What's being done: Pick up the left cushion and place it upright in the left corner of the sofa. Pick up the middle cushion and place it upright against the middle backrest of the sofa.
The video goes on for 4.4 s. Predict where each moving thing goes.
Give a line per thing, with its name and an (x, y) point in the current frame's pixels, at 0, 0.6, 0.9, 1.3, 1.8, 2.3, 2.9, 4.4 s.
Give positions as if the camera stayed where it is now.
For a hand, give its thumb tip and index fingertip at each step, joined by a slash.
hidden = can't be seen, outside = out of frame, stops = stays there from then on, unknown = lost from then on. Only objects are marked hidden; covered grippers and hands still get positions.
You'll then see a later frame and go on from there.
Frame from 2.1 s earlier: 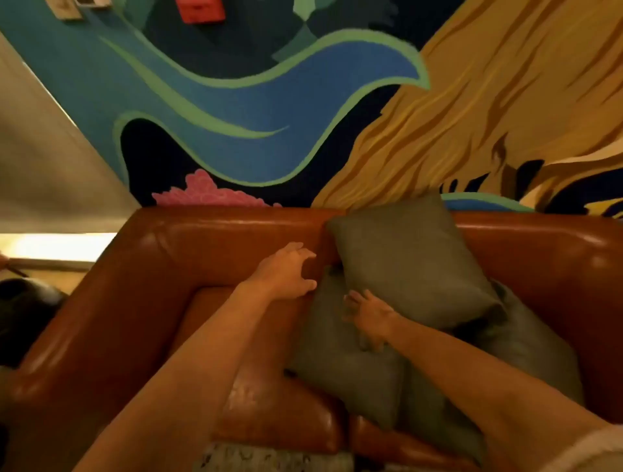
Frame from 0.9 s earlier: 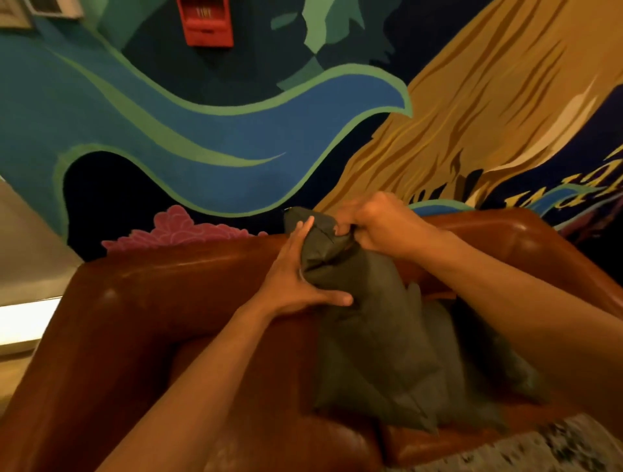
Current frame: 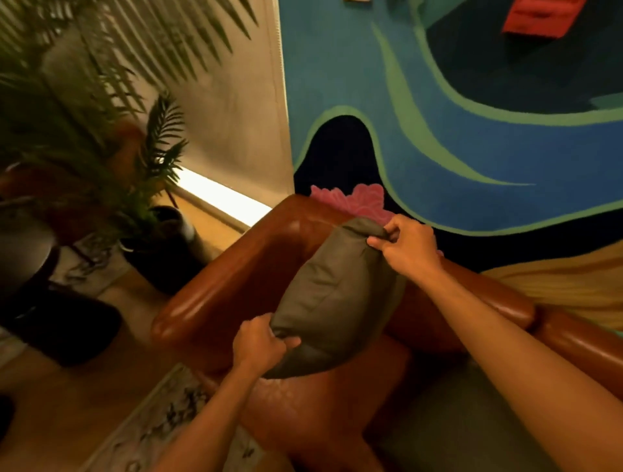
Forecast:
gray-green square cushion: (336, 302) (265, 345) (257, 336) (254, 336) (263, 297) (257, 302) (257, 306) (264, 310)
left hand: (304, 339)/(284, 328) (288, 317)/(283, 304) (273, 343)/(262, 297) (237, 382)/(217, 342) (250, 325)/(236, 323) (230, 318)/(225, 319) (263, 316)/(238, 290) (263, 374)/(287, 330)
right hand: (367, 239)/(382, 238) (289, 349)/(298, 307) (292, 328)/(306, 296) (292, 334)/(300, 299) (277, 279)/(310, 261) (256, 313)/(296, 293) (257, 340)/(299, 307) (398, 444)/(438, 443)

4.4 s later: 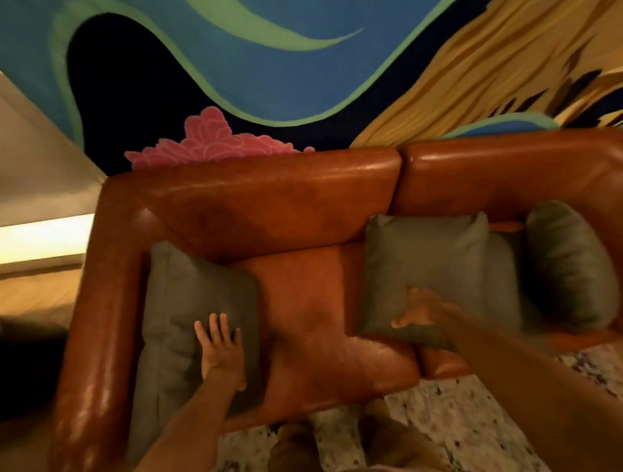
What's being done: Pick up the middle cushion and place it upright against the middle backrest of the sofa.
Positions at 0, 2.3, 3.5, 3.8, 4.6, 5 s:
gray-green square cushion: (424, 277) (353, 282) (339, 328) (347, 292) (339, 230) (338, 229)
left hand: (246, 381)/(234, 323) (281, 292)/(278, 298) (309, 351)/(308, 304) (319, 293)/(314, 264) (340, 242)/(323, 193) (322, 241)/(308, 188)
right hand: (390, 323)/(407, 297) (430, 262)/(432, 259) (385, 320)/(370, 293) (393, 274)/(386, 255) (376, 243)/(360, 189) (381, 227)/(362, 179)

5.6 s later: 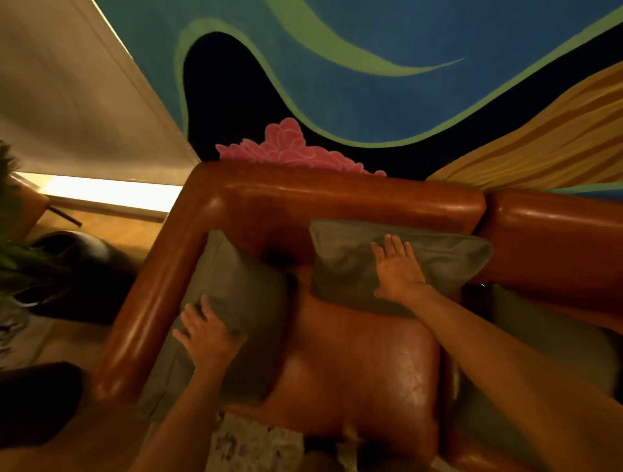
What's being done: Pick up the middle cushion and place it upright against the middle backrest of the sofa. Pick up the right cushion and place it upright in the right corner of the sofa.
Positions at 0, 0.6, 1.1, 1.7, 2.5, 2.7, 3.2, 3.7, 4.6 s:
gray-green square cushion: (226, 321) (245, 306) (245, 308) (231, 288) stops
left hand: (249, 335)/(200, 301) (192, 379)/(168, 371) (199, 393)/(155, 364) (397, 408)/(384, 354) outside outside outside outside outside
right hand: (375, 290)/(378, 239) (320, 365)/(324, 328) (321, 378)/(329, 340) (509, 423)/(544, 393) outside outside outside unknown

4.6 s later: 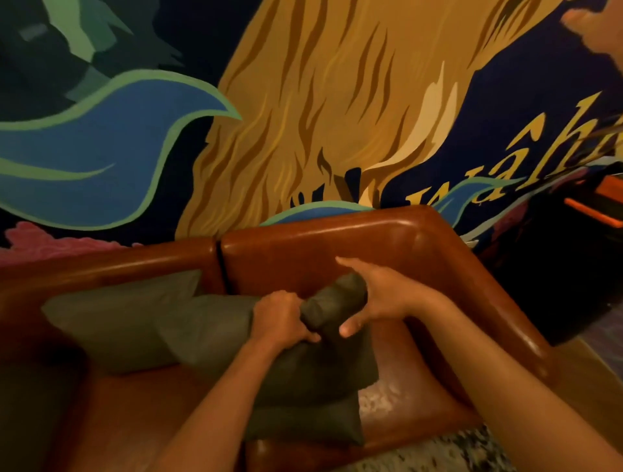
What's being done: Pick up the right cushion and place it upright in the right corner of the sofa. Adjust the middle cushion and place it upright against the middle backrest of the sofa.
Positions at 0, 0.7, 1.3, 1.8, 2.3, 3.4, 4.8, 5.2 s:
gray-green square cushion: (277, 346) (286, 352) (315, 338) (414, 340) (410, 351) (416, 347) (462, 353) (462, 353)
gray-green square cushion: (304, 420) (304, 420) (304, 420) (304, 420) (304, 420) (304, 420) (306, 369) (297, 360)
left hand: (323, 336)/(298, 310) (256, 373)/(259, 306) (289, 314)/(294, 288) (408, 290)/(422, 273) (427, 294)/(438, 281) (419, 287)/(413, 321) (277, 371)/(258, 375) (255, 336)/(251, 353)
right hand: (343, 333)/(336, 257) (331, 365)/(319, 303) (357, 327)/(373, 307) (459, 343)/(481, 330) (464, 352)/(481, 351) (438, 330)/(466, 299) (320, 358)/(340, 370) (325, 320)/(339, 335)

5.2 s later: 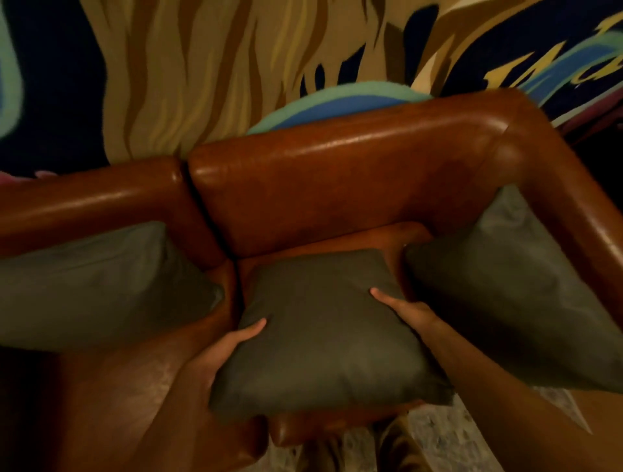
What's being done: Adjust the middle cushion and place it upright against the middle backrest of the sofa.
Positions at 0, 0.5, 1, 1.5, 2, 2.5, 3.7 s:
gray-green square cushion: (326, 336) (346, 332) (346, 316) (361, 302) (298, 327) (300, 342) (316, 221)
left hand: (269, 329)/(264, 341) (266, 280)/(252, 254) (260, 248)/(243, 272) (398, 356)/(378, 266) (246, 392)/(235, 310) (288, 422)/(266, 350) (317, 251)/(267, 197)

